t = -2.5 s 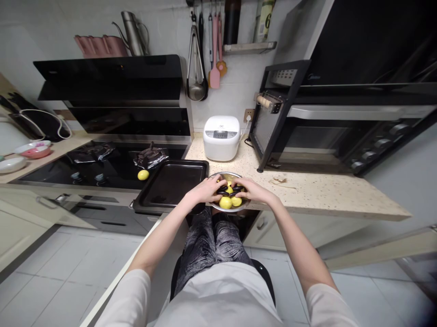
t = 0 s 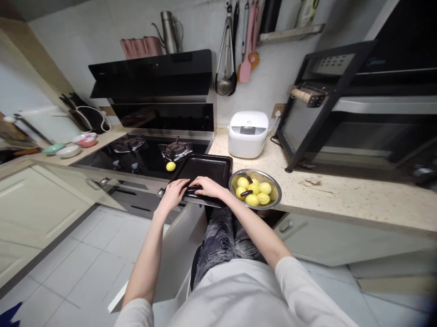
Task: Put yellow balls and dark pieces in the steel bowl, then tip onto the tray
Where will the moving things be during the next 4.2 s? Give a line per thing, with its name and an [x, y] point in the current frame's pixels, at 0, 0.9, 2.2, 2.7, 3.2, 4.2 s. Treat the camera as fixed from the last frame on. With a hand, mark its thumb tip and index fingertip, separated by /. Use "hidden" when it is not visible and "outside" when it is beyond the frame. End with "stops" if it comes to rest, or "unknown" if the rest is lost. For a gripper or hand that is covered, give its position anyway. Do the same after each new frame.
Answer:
left hand: [185, 188]/[190, 181] [249, 197]/[252, 190] [184, 182]/[186, 183] [196, 174]/[201, 173] [183, 179]/[189, 179] [254, 202]/[252, 181]
right hand: [196, 192]/[189, 188] [257, 184]/[254, 182] [252, 191]/[250, 191] [268, 193]/[265, 193] [267, 192]/[264, 190] [259, 183]/[261, 178]

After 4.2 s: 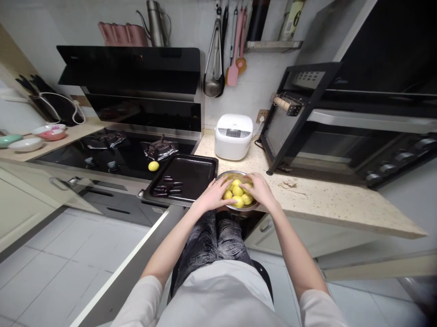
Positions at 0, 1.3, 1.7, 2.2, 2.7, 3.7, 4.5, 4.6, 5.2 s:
steel bowl: [237, 191] [201, 158] [212, 152] [241, 187] [235, 190] stops
yellow ball: hidden hidden hidden [196, 181] [218, 185] [234, 192] stops
yellow ball: hidden [204, 186] [204, 186] [204, 186] [204, 186] [204, 186] [204, 185] [204, 184] [223, 188]
left hand: [237, 203]/[236, 182] [208, 170]/[201, 157] [208, 176]/[205, 167] [195, 182]/[199, 177] [221, 191]/[220, 180] [222, 199]/[226, 193] [204, 189]/[205, 182] [205, 190]/[206, 182] [223, 193]/[229, 185]
right hand: [242, 184]/[244, 179] [202, 156]/[204, 149] [221, 149]/[219, 138] [259, 188]/[260, 193] [256, 185]/[256, 185] [233, 197]/[232, 187] [237, 197]/[233, 189] stops

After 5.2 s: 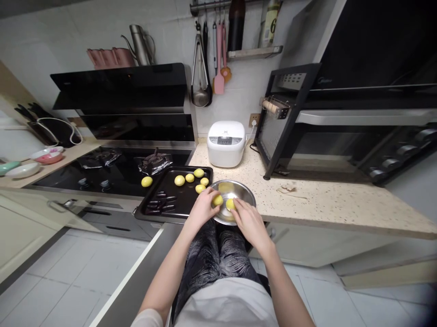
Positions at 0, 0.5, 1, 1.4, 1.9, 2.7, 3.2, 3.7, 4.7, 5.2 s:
yellow ball: [200, 188] [200, 188] [200, 188] [202, 189] [210, 196] [226, 193] stops
yellow ball: [204, 182] [204, 182] [204, 182] [204, 182] [204, 182] [204, 182] [204, 182] [206, 182] [224, 212] [222, 211]
left hand: [218, 205]/[223, 196] [216, 205]/[226, 199] [198, 193]/[205, 186] [199, 193]/[205, 187] [211, 199]/[213, 191] [224, 194]/[230, 192] [199, 189]/[204, 180] [201, 187]/[211, 183] [222, 212]/[222, 210] [218, 209]/[219, 206]

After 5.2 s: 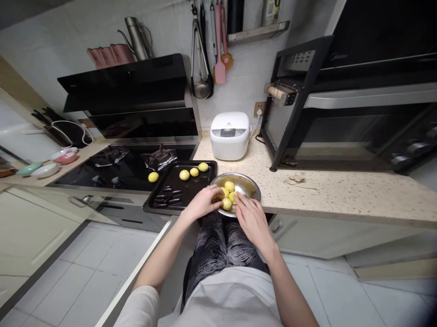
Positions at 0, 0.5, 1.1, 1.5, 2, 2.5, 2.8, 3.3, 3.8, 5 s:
yellow ball: [227, 203] [227, 203] [227, 203] [227, 203] [227, 203] [227, 203] [227, 203] [227, 203] [235, 205] [236, 204]
yellow ball: [184, 174] [185, 173] [199, 169] [242, 183] [243, 189] stops
yellow ball: [194, 172] [194, 172] [194, 172] [194, 172] [194, 172] [194, 172] [195, 172] [217, 184] [226, 203] hidden
left hand: [222, 202]/[223, 199] [188, 178]/[191, 171] [203, 174]/[202, 167] [244, 189]/[244, 180] [241, 188]/[240, 187] [206, 170]/[210, 165] [195, 177]/[197, 171] [218, 187]/[217, 180] [236, 211]/[240, 202] [229, 203]/[232, 197]

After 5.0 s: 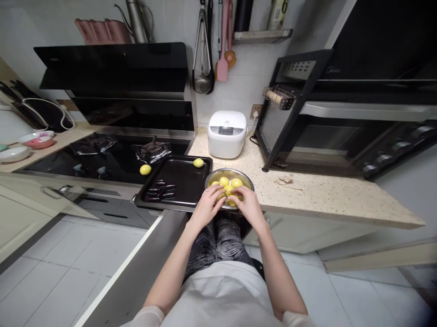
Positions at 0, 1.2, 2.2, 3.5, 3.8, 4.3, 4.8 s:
yellow ball: [198, 163] [213, 160] [239, 194] stops
small dark stick piece: hidden hidden hidden [197, 182] [221, 181] stops
left hand: [224, 199]/[228, 193] [226, 211]/[232, 203] [232, 213]/[237, 204] [199, 184]/[201, 181] [223, 182]/[225, 178] [218, 180]/[220, 180] [220, 182]/[222, 179]
right hand: [229, 196]/[230, 195] [213, 166]/[208, 158] [243, 194]/[241, 192] [250, 209]/[244, 206] stops

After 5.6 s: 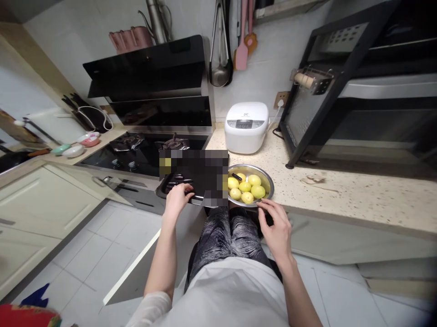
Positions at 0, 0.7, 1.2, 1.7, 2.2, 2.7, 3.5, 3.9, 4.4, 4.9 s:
small dark stick piece: hidden [208, 184] [237, 186] stops
small dark stick piece: hidden hidden hidden hidden hidden [186, 177] [253, 192] stops
left hand: [192, 194]/[193, 191] [206, 186]/[207, 186] [235, 187]/[239, 187] [233, 187]/[235, 186] [181, 182]/[186, 180] [165, 183]/[171, 183] [199, 191]/[207, 192] [200, 192]/[208, 193] [183, 185]/[188, 182] [178, 180]/[180, 178]
right hand: [261, 209]/[256, 204] [262, 209]/[256, 205] [263, 210]/[257, 205] [263, 209]/[258, 205] [204, 201]/[197, 197] [190, 183]/[185, 181] [254, 195]/[251, 191] [254, 194]/[250, 192] [255, 196]/[251, 194] [248, 204]/[244, 204]

